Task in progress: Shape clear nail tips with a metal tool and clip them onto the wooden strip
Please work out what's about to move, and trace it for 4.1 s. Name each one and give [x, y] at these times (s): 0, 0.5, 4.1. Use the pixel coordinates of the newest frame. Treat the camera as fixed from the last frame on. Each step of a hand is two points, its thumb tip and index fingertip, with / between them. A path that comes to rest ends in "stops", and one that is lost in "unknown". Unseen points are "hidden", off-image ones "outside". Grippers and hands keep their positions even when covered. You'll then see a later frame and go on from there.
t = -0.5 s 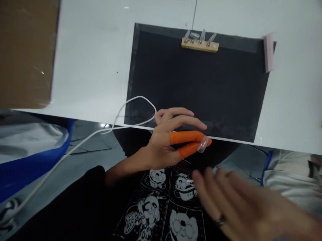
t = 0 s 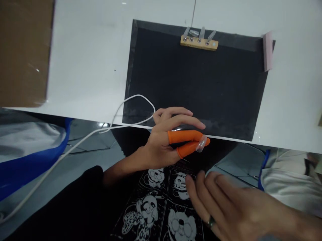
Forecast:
right hand: [224, 215]/[202, 180] [230, 211]/[204, 179] [201, 220]/[193, 195]

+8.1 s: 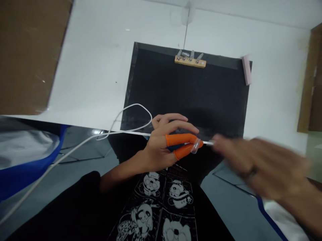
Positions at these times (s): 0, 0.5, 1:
clear nail tip: [195, 146] [194, 145] [203, 125]
slim metal tool: hidden [204, 159] [230, 118]
left hand: [195, 145]/[196, 142] [195, 143]/[195, 140] [205, 123]/[203, 120]

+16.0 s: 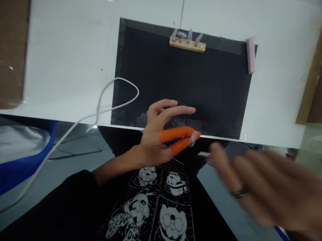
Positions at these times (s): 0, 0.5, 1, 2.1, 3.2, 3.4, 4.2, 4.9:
clear nail tip: [193, 139] [193, 139] [190, 136] [192, 131] [208, 44] [208, 44] [209, 46] [209, 43]
slim metal tool: [204, 155] [194, 164] [204, 155] [207, 139] [192, 118] stops
left hand: [192, 135]/[193, 135] [193, 137]/[194, 136] [189, 132]/[191, 132] [190, 128]/[192, 126] [207, 51]/[206, 47] [206, 51]/[205, 45] [208, 52]/[209, 46] [210, 49]/[206, 43]
right hand: [219, 171]/[206, 154] [216, 178]/[204, 158] [230, 162]/[217, 145] [220, 149]/[212, 135] [193, 121]/[193, 118] stops

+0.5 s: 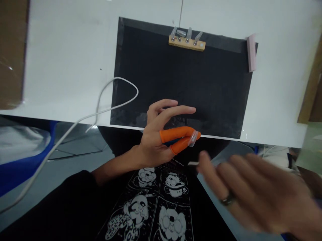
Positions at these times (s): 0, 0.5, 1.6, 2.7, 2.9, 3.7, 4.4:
clear nail tip: [193, 139] [190, 136] [192, 131] [209, 43] [208, 43] [210, 45] [209, 41]
slim metal tool: [194, 163] [204, 154] [207, 139] [192, 117] stops
left hand: [193, 136]/[194, 135] [189, 132]/[191, 131] [190, 127]/[192, 126] [208, 49]/[206, 46] [207, 49]/[205, 44] [209, 51]/[209, 44] [210, 48]/[206, 41]
right hand: [217, 178]/[204, 158] [231, 162]/[217, 145] [221, 149]/[212, 134] [193, 121]/[194, 117] stops

